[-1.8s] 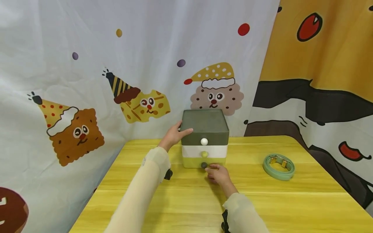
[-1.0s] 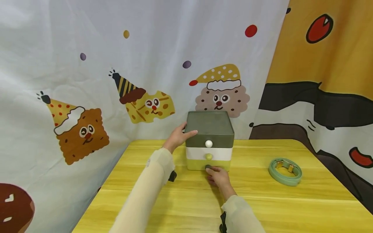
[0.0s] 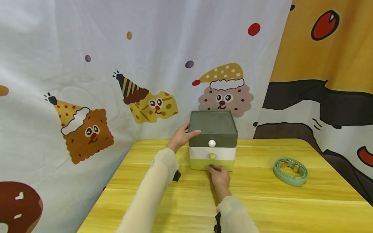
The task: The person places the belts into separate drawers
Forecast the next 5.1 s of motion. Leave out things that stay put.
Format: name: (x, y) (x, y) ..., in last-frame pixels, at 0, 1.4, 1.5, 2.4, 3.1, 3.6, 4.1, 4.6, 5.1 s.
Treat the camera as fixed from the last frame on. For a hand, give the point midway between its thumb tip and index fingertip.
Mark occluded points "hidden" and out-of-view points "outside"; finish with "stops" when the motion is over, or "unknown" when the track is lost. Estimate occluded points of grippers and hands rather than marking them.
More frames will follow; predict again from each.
yellow-green drawer with gray knob: (212, 165) (212, 168) (212, 169) (213, 172) (212, 175) stops
right hand: (212, 169) (213, 176) (213, 177) (214, 184) (212, 190) (213, 190) (215, 187) (224, 170) (236, 162)

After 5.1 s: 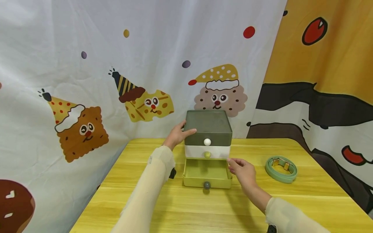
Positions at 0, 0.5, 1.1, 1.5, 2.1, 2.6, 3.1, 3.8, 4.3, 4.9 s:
right hand: (231, 160) (247, 151) (266, 149) (278, 151) (291, 158) (295, 165) unknown

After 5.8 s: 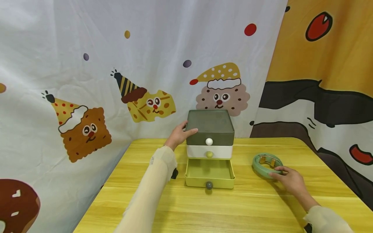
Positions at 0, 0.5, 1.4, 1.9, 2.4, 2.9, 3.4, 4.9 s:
coiled green belt: (268, 166) (260, 164) (253, 161) (246, 164) (239, 167) (231, 170) (225, 170) (214, 171)
right hand: (273, 173) (266, 171) (260, 169) (255, 172) (248, 175) (241, 177) (235, 177) (223, 176)

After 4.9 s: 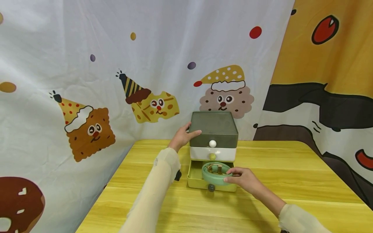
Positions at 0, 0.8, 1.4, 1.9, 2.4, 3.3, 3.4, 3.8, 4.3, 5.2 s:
right hand: (226, 178) (220, 175) (217, 174) (218, 174) (219, 169) (215, 175) (215, 176) (214, 181) (213, 189) (213, 191)

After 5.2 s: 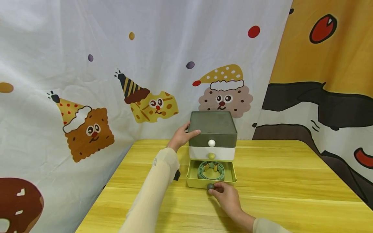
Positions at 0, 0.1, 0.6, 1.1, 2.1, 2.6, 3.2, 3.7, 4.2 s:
yellow-green drawer with gray knob: (212, 176) (212, 176) (212, 175) (211, 172) (211, 170) (211, 168) (211, 166) stops
right hand: (212, 190) (212, 190) (213, 188) (212, 184) (212, 177) (213, 174) (213, 171) stops

